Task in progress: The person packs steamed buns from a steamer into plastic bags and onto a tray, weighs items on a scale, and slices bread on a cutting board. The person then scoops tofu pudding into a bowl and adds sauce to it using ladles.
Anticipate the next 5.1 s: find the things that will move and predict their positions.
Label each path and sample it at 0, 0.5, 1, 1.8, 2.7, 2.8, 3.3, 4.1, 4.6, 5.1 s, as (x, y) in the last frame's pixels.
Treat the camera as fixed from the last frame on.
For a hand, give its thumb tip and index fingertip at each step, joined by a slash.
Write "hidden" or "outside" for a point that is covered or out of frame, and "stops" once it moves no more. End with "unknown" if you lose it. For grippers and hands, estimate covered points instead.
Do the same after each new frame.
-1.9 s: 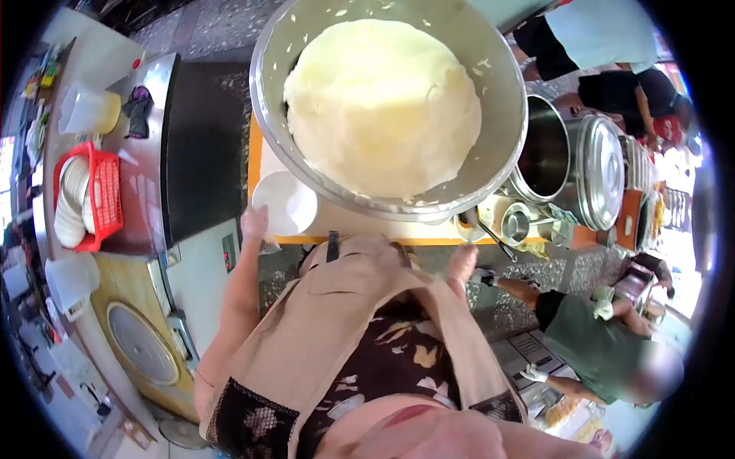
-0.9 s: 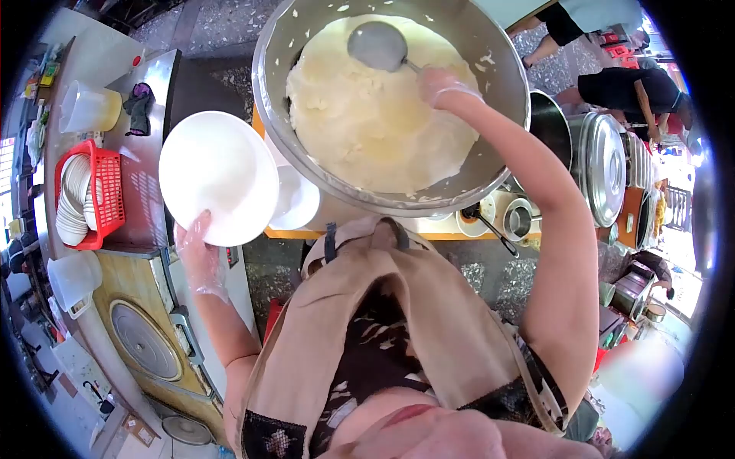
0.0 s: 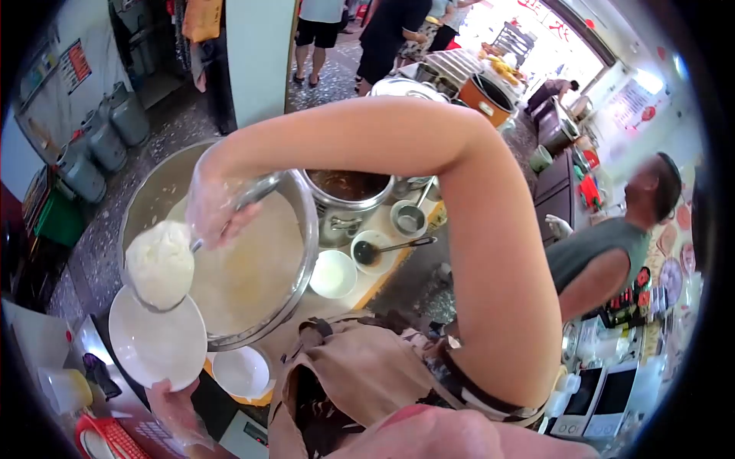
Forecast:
white bowl: (157, 337) (169, 329) (160, 363) (171, 325) (162, 321) (162, 322) (167, 324) (249, 317) (363, 284) (352, 270)
shallow steel ladle: (178, 255) (157, 216) (164, 239) (139, 292) (188, 217) (182, 228) (142, 280) (351, 266) (396, 235) (396, 235)
black ladle: (386, 249) (386, 249) (386, 249) (386, 249) (386, 249) (386, 249) (386, 249) (386, 249) (388, 246) (399, 172)
left hand: (161, 378)/(152, 359) (169, 378)/(157, 356) (166, 405)/(154, 389) (171, 373)/(163, 350) (165, 362)/(155, 342) (165, 363)/(155, 343) (172, 372)/(162, 346) (257, 373)/(232, 347) (398, 307)/(362, 298) (378, 293)/(349, 287)
right hand: (225, 249)/(235, 230) (232, 209)/(242, 204) (225, 230)/(223, 229) (189, 261)/(208, 252) (249, 214)/(251, 210) (250, 224)/(252, 220) (190, 251)/(212, 244) (358, 288)/(360, 286) (414, 241)/(415, 241) (451, 171)/(448, 165)

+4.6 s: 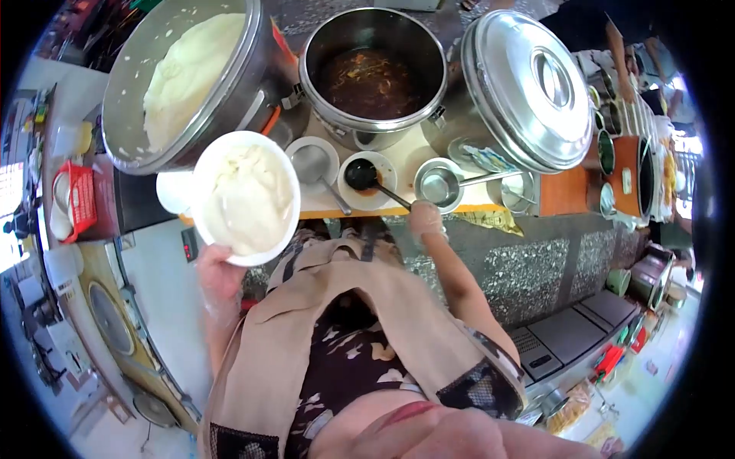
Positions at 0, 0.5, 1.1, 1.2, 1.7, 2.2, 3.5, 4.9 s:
white bowl: (246, 199) (260, 175) (266, 136) (269, 134) (312, 104) (323, 94) (321, 93) (592, 243)
black ladle: (382, 189) (376, 107) (362, 79) (365, 72) (387, 40) (380, 50) (390, 70) (392, 200)
left hand: (223, 251)/(224, 210) (246, 220)/(245, 189) (257, 190)/(256, 164) (258, 189)/(258, 163) (291, 151)/(293, 125) (307, 135)/(305, 110) (306, 132)/(304, 107) (562, 243)/(561, 225)
right hand: (414, 211)/(417, 212) (464, 178)/(477, 166) (401, 90)/(408, 89) (412, 86)/(420, 88) (490, 58)/(497, 54) (481, 110)/(487, 96) (477, 146)/(481, 119) (608, 256)/(588, 235)

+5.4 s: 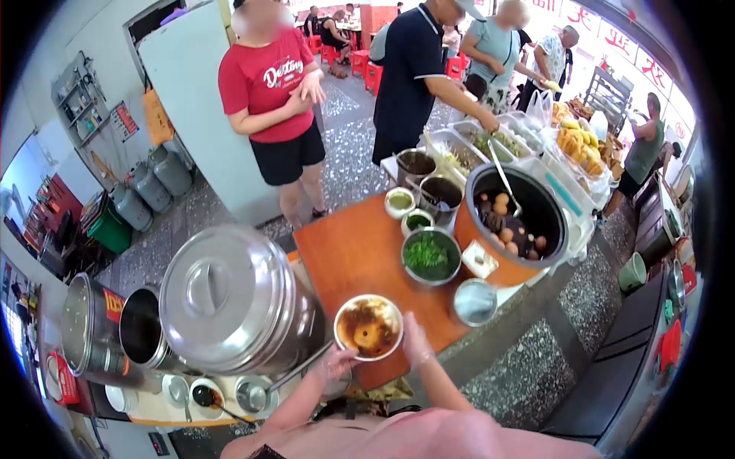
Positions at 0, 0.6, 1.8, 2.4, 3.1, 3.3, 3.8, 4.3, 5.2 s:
white bowl: (369, 327) (365, 273) (358, 228) (353, 231) stops
left hand: (354, 353)/(353, 335) (367, 296)/(356, 285) (364, 249)/(357, 246) (352, 251)/(348, 246) (372, 288)/(343, 272) (413, 323)/(397, 293) (446, 298)/(447, 260) (431, 237)/(369, 198) (383, 281)/(386, 269)
right hand: (410, 314)/(398, 322) (398, 290)/(403, 291) (429, 326)/(422, 321) (422, 330)/(420, 325) (417, 317)/(415, 314) (408, 324)/(410, 319) (427, 318)/(428, 314) (459, 302)/(460, 328) (402, 349)/(413, 350)

